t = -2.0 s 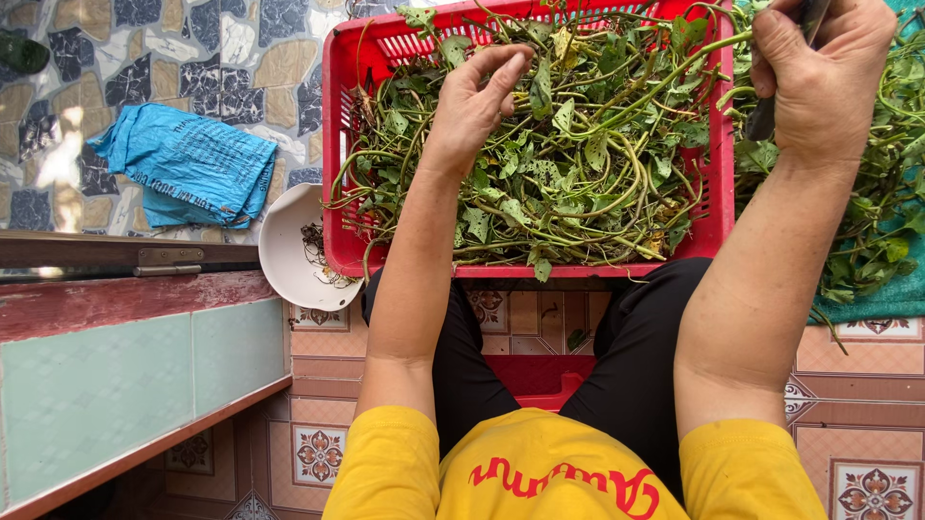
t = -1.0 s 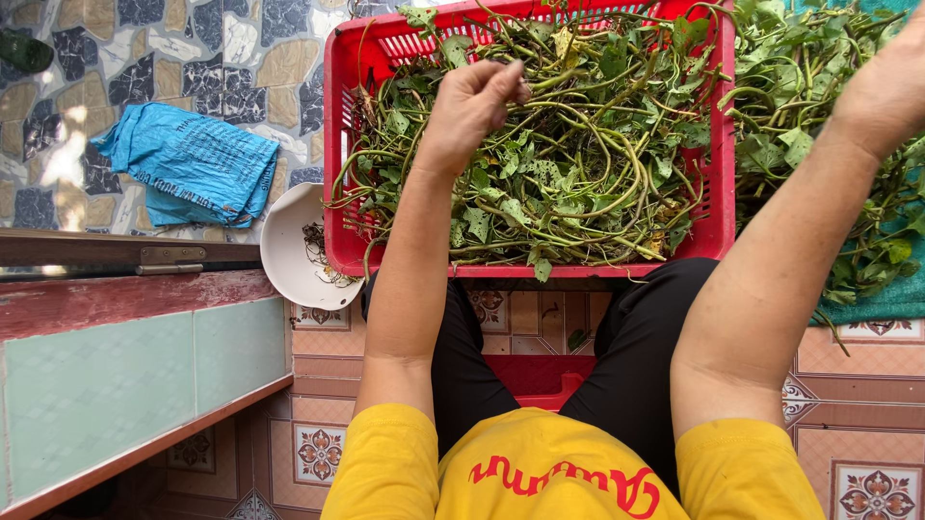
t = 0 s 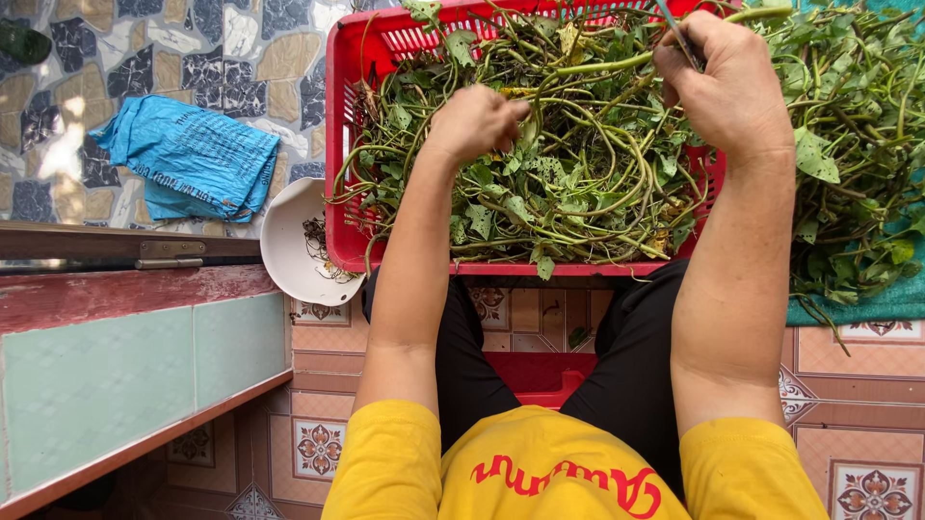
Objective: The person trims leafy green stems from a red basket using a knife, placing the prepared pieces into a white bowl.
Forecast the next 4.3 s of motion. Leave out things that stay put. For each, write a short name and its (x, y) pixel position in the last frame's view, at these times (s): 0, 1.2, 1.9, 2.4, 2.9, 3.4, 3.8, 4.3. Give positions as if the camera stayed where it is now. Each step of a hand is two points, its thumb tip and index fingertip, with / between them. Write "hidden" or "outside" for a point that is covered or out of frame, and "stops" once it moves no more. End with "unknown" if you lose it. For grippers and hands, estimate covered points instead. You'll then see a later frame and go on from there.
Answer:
small knife with black handle: (682, 40) hidden hidden (612, 49) (597, 99) (646, 26) (669, 11) hidden
thick green stem: (629, 62) (587, 67) hidden hidden hidden hidden hidden hidden
long green stem: hidden hidden hidden hidden hidden (587, 13) (606, 5) (594, 36)
left hand: (514, 127)/(494, 122) (570, 91)/(582, 85) (559, 119)/(574, 68) (579, 156)/(587, 132) (533, 106)/(528, 98) (592, 7)/outside (583, 25)/(570, 23) (550, 89)/(545, 94)
right hand: (658, 54)/(662, 59) (658, 21)/(656, 25) (801, 3)/outside (601, 84)/(609, 79) (599, 115)/(611, 91) (657, 42)/outside (656, 28)/outside outside

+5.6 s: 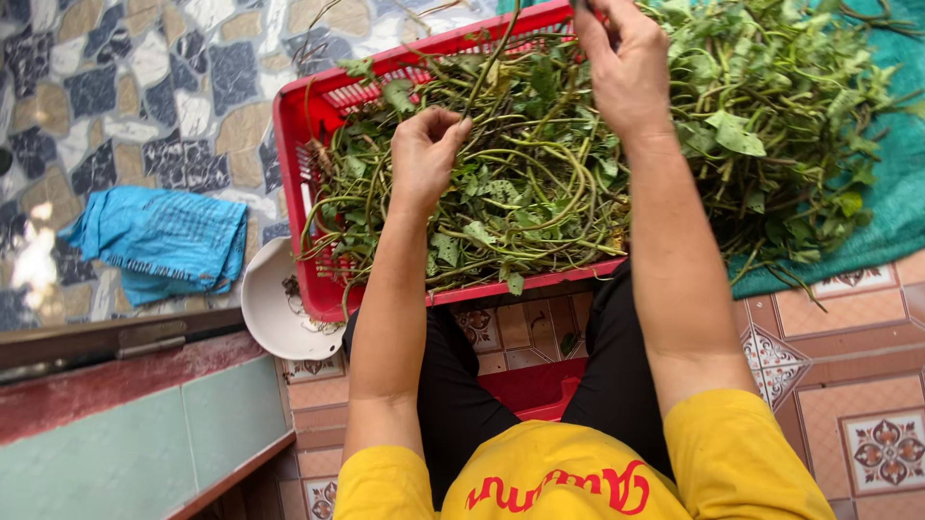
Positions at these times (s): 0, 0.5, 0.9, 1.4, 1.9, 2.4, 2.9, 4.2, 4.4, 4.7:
small knife with black handle: (584, 9) (521, 62) (522, 62) (525, 65) (529, 68) (497, 103) outside (500, 65) (485, 94) (545, 113)
long green stem: (494, 58) (560, 58) (557, 56) (482, 65) (501, 74) (480, 91) hidden hidden hidden hidden
thin leafy stem: hidden hidden hidden hidden hidden hidden hidden (455, 58) (471, 68) (478, 69)
left hand: (467, 119)/(462, 124) (462, 135)/(459, 110) (445, 122)/(458, 114) (463, 106)/(473, 99) (467, 116)/(480, 119) (466, 105)/(481, 98) (491, 131)/(501, 138) (429, 91)/(435, 83) (450, 98)/(458, 90) (451, 93)/(452, 84)
right hand: (565, 28)/(569, 23) (526, 79)/(541, 63) (529, 74)/(549, 56) (585, 57)/outside (527, 78)/(545, 27) (503, 107)/(488, 96) outside (508, 81)/(504, 22) (486, 110)/(488, 34) (516, 60)/(502, 54)

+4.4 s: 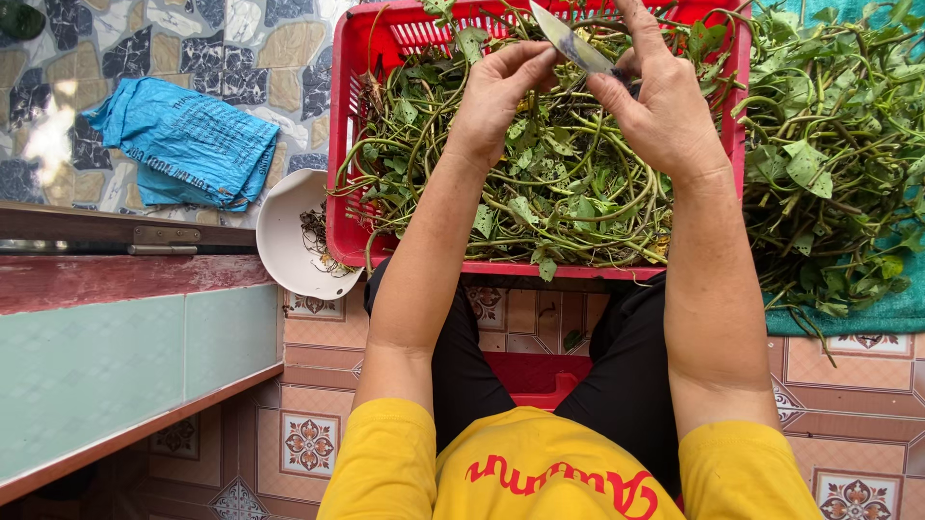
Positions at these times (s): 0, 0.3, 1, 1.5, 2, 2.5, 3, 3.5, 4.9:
small knife with black handle: (596, 61) (656, 97) (678, 72) (832, 101) (742, 96) (659, 38) (648, 16) (710, 114) (599, 28)
thin leafy stem: (578, 29) (588, 32) (598, 51) hidden hidden hidden hidden hidden hidden
short leafy stem: hidden hidden hidden hidden (514, 104) (556, 31) (636, 48) (691, 36) hidden
left hand: (546, 58)/(556, 51) (550, 52)/(555, 42) (542, 60)/(528, 8) (529, 125)/(530, 122) (531, 145)/(529, 151) (540, 67)/(559, 64) (594, 99)/(609, 102) (628, 102)/(620, 78) (530, 46)/(544, 44)
right hand: (591, 78)/outside (646, 29)/(628, 19) (725, 14)/(660, 37) (887, 30)/(848, 48) (762, 5)/(739, 43) (664, 59)/outside (661, 17)/(669, 9) (728, 10)/(715, 37) (622, 43)/(635, 31)

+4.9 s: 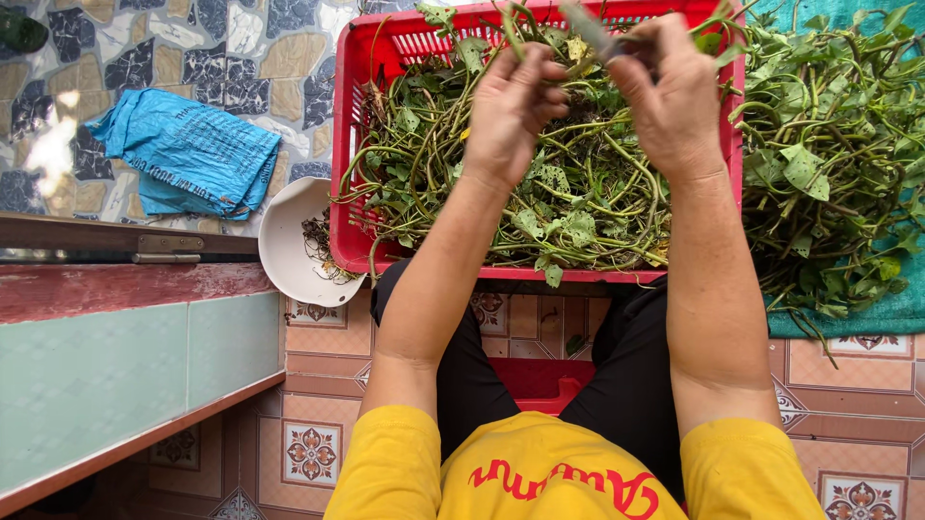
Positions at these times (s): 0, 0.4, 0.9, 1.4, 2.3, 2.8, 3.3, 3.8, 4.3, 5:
small knife with black handle: (600, 39) (634, 52) (672, 66) (747, 37) (641, 82) (590, 104) (592, 85) (654, 127) (676, 18) (630, 31)
curved leafy stem: (513, 32) (637, 91) (623, 85) (634, 41) (635, 72) (607, 30) (589, 35) (596, 46) (620, 37) (576, 52)
left hand: (533, 56)/(547, 54) (663, 153)/(665, 137) (625, 100)/(601, 72) (590, 72)/(584, 65) (601, 119)/(603, 121) (582, 96)/(585, 72) (577, 96)/(586, 81) (584, 91)/(585, 68) (561, 79)/(573, 64) (558, 78)/(567, 69)
right hand: (623, 54)/(635, 43) (844, 9)/(858, 15) (658, 90)/(671, 85) (704, 78)/(754, 39) outside (597, 130)/(592, 38) (598, 101)/(596, 43) (624, 81)/(635, 17) (659, 33)/(669, 16) (619, 75)/(628, 14)

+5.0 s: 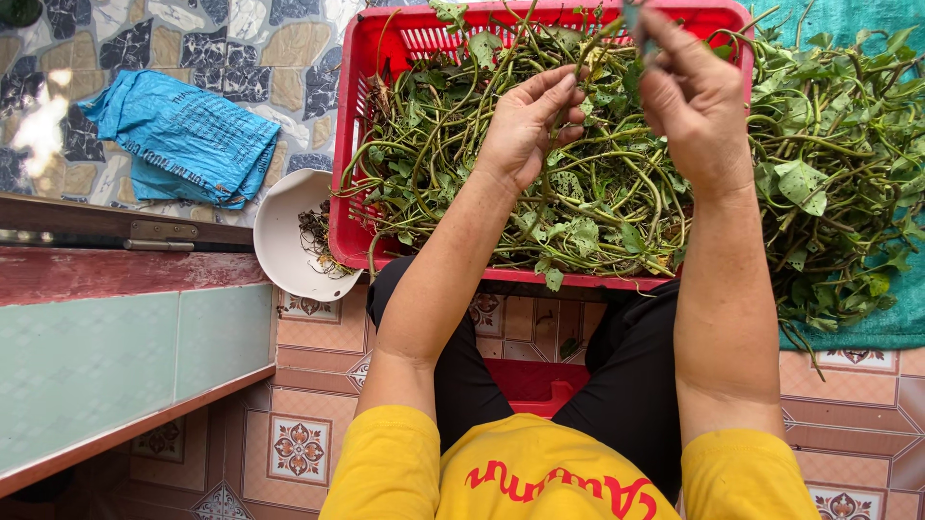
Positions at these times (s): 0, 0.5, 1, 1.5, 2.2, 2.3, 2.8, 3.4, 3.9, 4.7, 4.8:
small knife with black handle: (643, 40) (597, 74) (613, 75) (613, 73) (642, 42) (639, 46) (621, 59) (599, 98) (593, 98) (614, 81) (608, 89)
curved leafy stem: (585, 58) (579, 81) (563, 72) (562, 72) (581, 106) (574, 106) (582, 110) (584, 117) (569, 88) (616, 63) (659, 60)
left hand: (567, 83)/(576, 74) (575, 97)/(581, 65) (555, 79)/(553, 48) (563, 86)/(553, 54) (576, 100)/(583, 68) (572, 95)/(577, 67) (582, 95)/(600, 91) (584, 104)/(588, 97) (560, 82)/(576, 76) (573, 99)/(582, 89) (583, 105)/(593, 97)
right hand: (629, 84)/(641, 22) (595, 103)/(599, 42) (620, 90)/(645, 42) (621, 102)/(614, 78) (633, 74)/(649, 13) (636, 89)/(652, 13) (618, 88)/(625, 32) (600, 125)/(608, 30) (612, 122)/(604, 51) (620, 104)/(650, 30) (616, 112)/(631, 62)

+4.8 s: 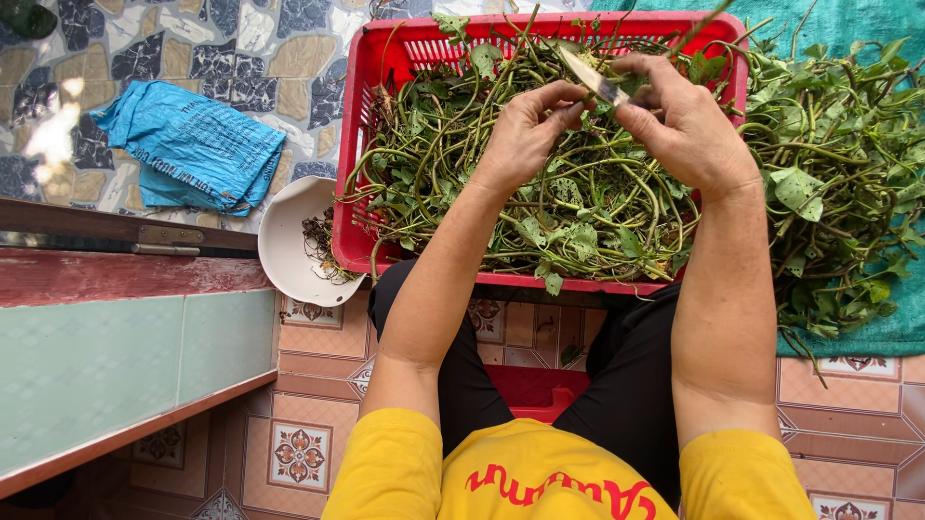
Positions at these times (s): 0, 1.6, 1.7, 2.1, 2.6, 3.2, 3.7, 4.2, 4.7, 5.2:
small knife with black handle: (607, 90) hidden (758, 32) (661, 57) (636, 74) (672, 118) (681, 18) (597, 86) (625, 68) (585, 124)
thick bare stem: hidden hidden hidden (608, 68) (585, 88) (596, 106) (606, 133) (571, 114) (558, 100) (570, 99)
right hand: (615, 113)/(630, 63) (795, 32)/(802, 12) (734, 38)/(763, 8) (653, 83)/(669, 21) (631, 100)/(671, 1) (661, 76)/outside (672, 46)/outside (605, 109)/(601, 41) (637, 91)/(665, 22) (600, 141)/(584, 67)

